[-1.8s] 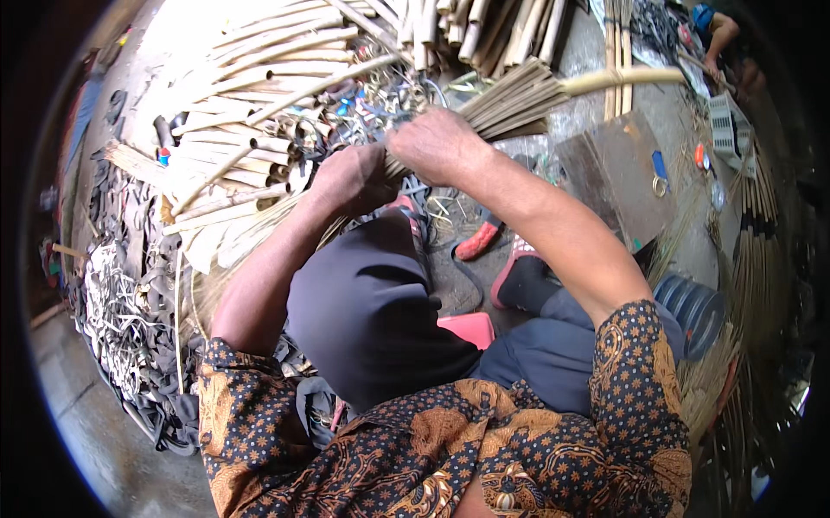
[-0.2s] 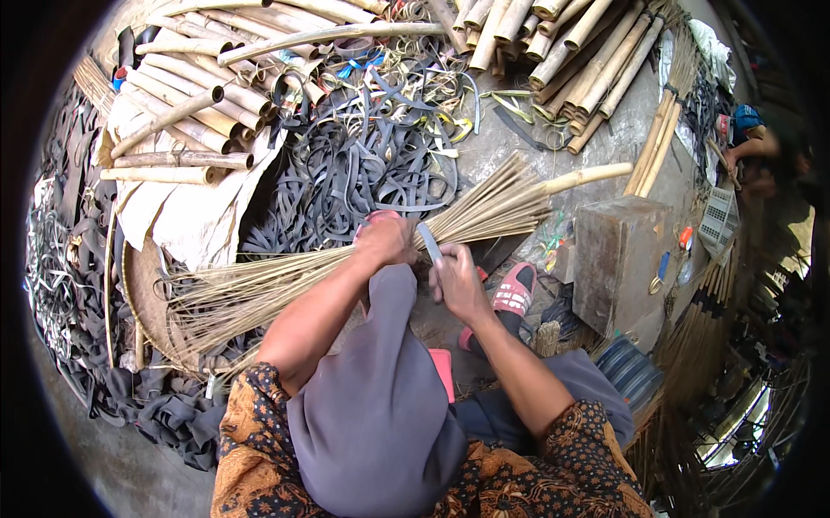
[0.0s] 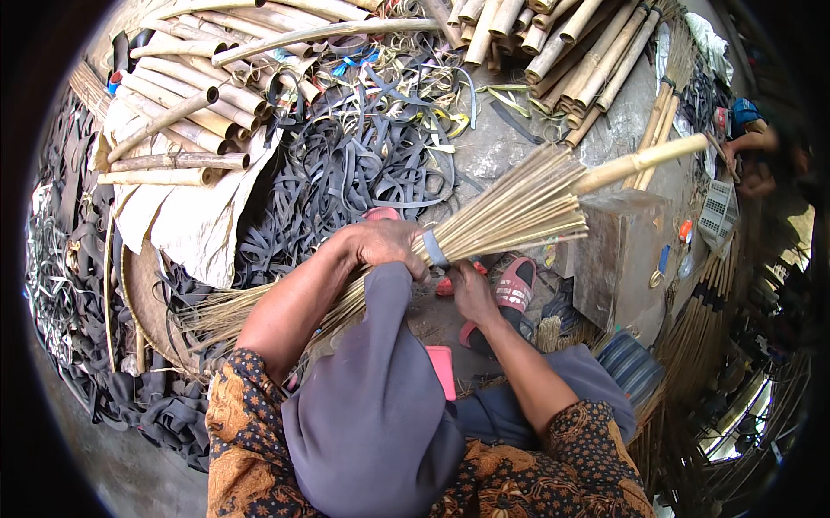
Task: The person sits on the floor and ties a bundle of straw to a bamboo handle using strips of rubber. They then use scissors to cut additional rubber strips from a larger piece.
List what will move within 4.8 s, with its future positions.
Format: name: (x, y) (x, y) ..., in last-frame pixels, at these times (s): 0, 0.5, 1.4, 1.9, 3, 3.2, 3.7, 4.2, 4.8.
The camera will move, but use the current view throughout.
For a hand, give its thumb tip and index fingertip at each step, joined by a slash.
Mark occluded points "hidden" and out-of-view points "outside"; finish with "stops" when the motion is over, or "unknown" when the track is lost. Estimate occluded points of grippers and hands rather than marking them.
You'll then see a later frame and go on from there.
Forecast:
straw broom with bamboo handle: (415, 251) (413, 235) (420, 236) (414, 236) (416, 230) (419, 228) (417, 229) (422, 230) (409, 237)
gray rubber strip: (434, 247) (430, 230) (442, 256) (433, 232) (433, 224) (434, 224) (433, 224) (432, 223) hidden
left hand: (422, 285)/(429, 267) (414, 246)/(408, 229) (444, 238)/(422, 239) (441, 245)/(415, 232) (438, 233)/(416, 222) (437, 233)/(416, 220) (438, 234)/(416, 219) (457, 236)/(420, 221) (428, 251)/(408, 224)
right hand: (449, 269)/(450, 264) (440, 233)/(445, 237) (455, 294)/(449, 304) (453, 242)/(453, 229) (442, 242)/(450, 242) (440, 241)/(449, 237) (440, 242)/(449, 238) (421, 254)/(428, 259) (471, 247)/(505, 248)

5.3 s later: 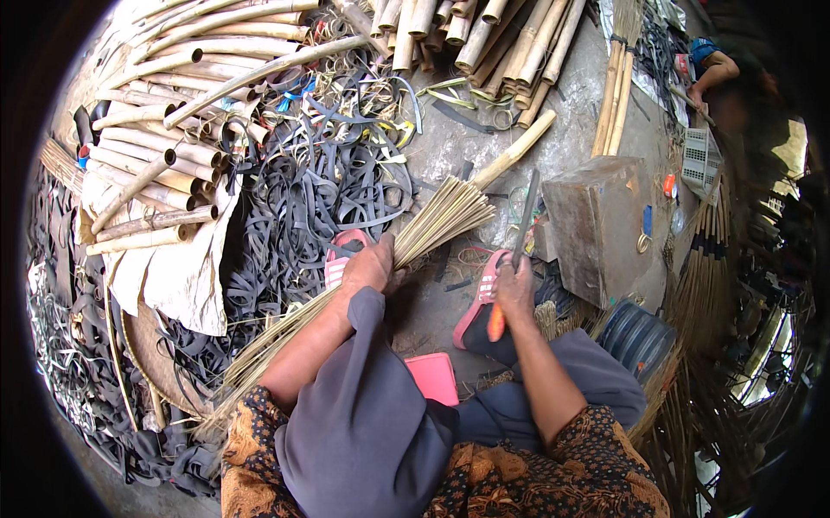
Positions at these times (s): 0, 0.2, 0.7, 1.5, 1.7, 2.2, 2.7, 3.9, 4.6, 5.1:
straw broom with bamboo handle: (384, 259) (385, 257) (380, 256) (390, 256) (392, 255) (391, 253) (383, 249) (390, 245) stops
large knife with red handle: (517, 253) (535, 223) (490, 247) (496, 261) (492, 263) (501, 262) (487, 272) (491, 260) (484, 275) (492, 252)
left hand: (396, 268)/(385, 250) (385, 258)/(381, 249) (379, 254)/(378, 253) (412, 278)/(387, 265) (414, 274)/(391, 258) (403, 269)/(388, 265) (396, 264)/(377, 245) (412, 265)/(393, 246) (409, 262)/(391, 243) (406, 256)/(386, 233)
right hand: (502, 258)/(501, 256) (524, 232)/(527, 235) (496, 255)/(507, 258) (505, 268)/(511, 271) (490, 283)/(495, 282) (508, 272)/(512, 273) (488, 277)/(492, 276) (489, 273)/(493, 275) (488, 272)/(491, 273) (489, 261)/(493, 268)

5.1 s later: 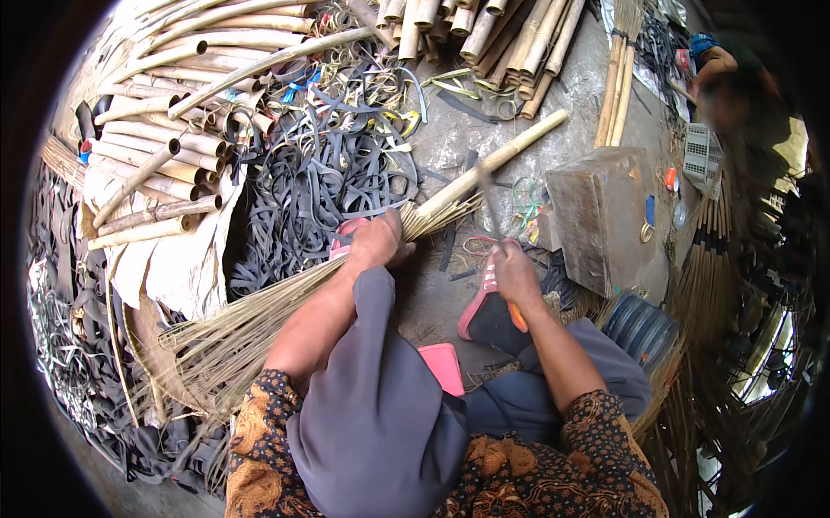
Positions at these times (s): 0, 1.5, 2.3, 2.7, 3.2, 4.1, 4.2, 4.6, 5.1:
large knife with red handle: (498, 237) (466, 263) (460, 270) (461, 263) (454, 269) (450, 270) (458, 266) (448, 269) (460, 267)
left hand: (410, 246)/(390, 223) (428, 250)/(410, 223) (423, 251)/(406, 224) (421, 245)/(405, 229) (415, 251)/(397, 238) (416, 243)/(390, 230) (412, 240)/(388, 229) (405, 237)/(395, 232) (419, 246)/(404, 232)
right hand: (494, 249)/(497, 257) (474, 278)/(479, 279) (470, 282)/(475, 281) (469, 280)/(475, 282) (463, 283)/(470, 283) (454, 278)/(460, 281) stops

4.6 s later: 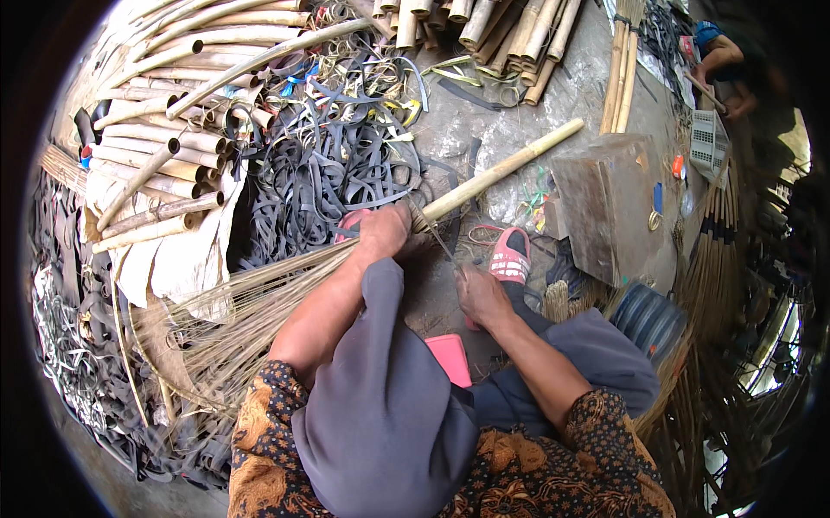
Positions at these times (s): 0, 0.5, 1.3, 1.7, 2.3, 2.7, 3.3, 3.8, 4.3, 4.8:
straw broom with bamboo handle: (397, 227) (401, 228) (395, 227) (392, 231) (387, 228) (384, 232) (384, 234) (373, 239) (366, 240) (376, 231)
large knife with red handle: (453, 259) (465, 257) (456, 258) (451, 269) (439, 265) (446, 254) (439, 256) (444, 218) stops
left hand: (410, 228)/(400, 222) (424, 237)/(409, 223) (409, 234)/(393, 222) (412, 248)/(397, 230) (405, 238)/(387, 227) (410, 252)/(390, 229) (407, 251)/(386, 227) (383, 255)/(369, 223) (377, 267)/(363, 222) (397, 245)/(382, 218)
right hand: (460, 272)/(466, 272) (463, 270)/(469, 273) (459, 271)/(465, 275) (454, 277)/(461, 278) (447, 274)/(455, 274) (452, 269)/(458, 271) (443, 269)/(447, 271) (433, 247)/(439, 193) (399, 222)/(395, 217) (415, 183)/(418, 170)

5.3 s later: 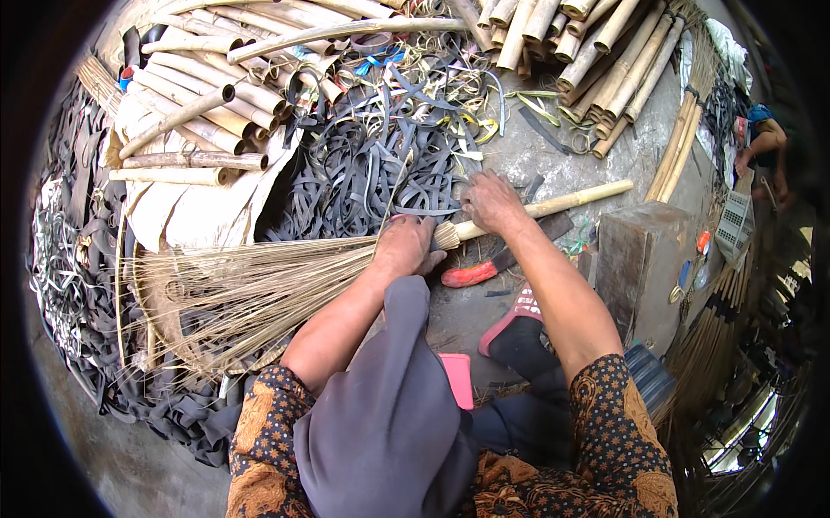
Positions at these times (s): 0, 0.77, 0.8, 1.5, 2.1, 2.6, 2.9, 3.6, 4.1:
straw broom with bamboo handle: (415, 240) (417, 236) (417, 236) (424, 233) (433, 246) (432, 246) (435, 245) (433, 244) (426, 233)
gray rubber strip: (438, 212) (459, 243) (459, 243) (454, 256) (452, 242) (453, 245) (453, 244) (453, 240) (447, 229)
left hand: (441, 257)/(430, 225) (440, 250)/(424, 216) (440, 250)/(425, 214) (433, 253)/(429, 228) (454, 272)/(441, 239) (446, 251)/(439, 237) (439, 245)/(437, 231) (448, 248)/(432, 230) (434, 258)/(420, 213)
right hand: (467, 205)/(470, 199) (467, 270)/(457, 279) (467, 270)/(457, 279) (468, 299)/(469, 307) (492, 245)/(494, 237) (457, 211)/(454, 233) (467, 242)/(463, 253) (467, 243)/(463, 256) (461, 230)/(456, 241)

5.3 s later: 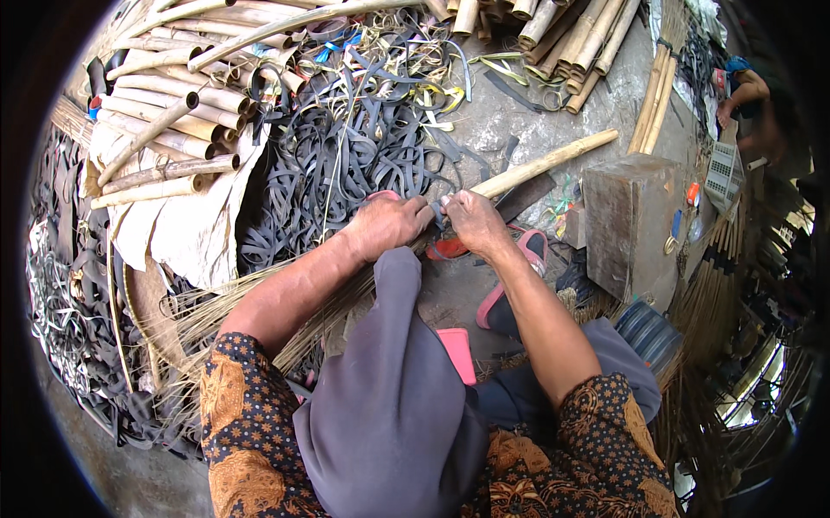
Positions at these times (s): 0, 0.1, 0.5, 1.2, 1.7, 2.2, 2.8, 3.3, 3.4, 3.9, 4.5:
left hand: (411, 232)/(424, 214) (413, 234)/(425, 214) (424, 204)/(419, 193) (411, 223)/(427, 206) (426, 216)/(424, 204) (424, 213)/(427, 202) (426, 250)/(429, 239) (431, 191)/(425, 196) (442, 191)/(435, 207) (459, 201)/(459, 231) (437, 167)/(420, 190)
right hand: (443, 200)/(445, 214) (444, 200)/(446, 213) (439, 200)/(445, 210) (441, 200)/(447, 212) (444, 202)/(449, 213) (445, 208)/(450, 216) (445, 205)/(448, 214) (446, 207)/(446, 215) (448, 209)/(446, 217) (454, 220)/(448, 227) (448, 218)/(444, 225)

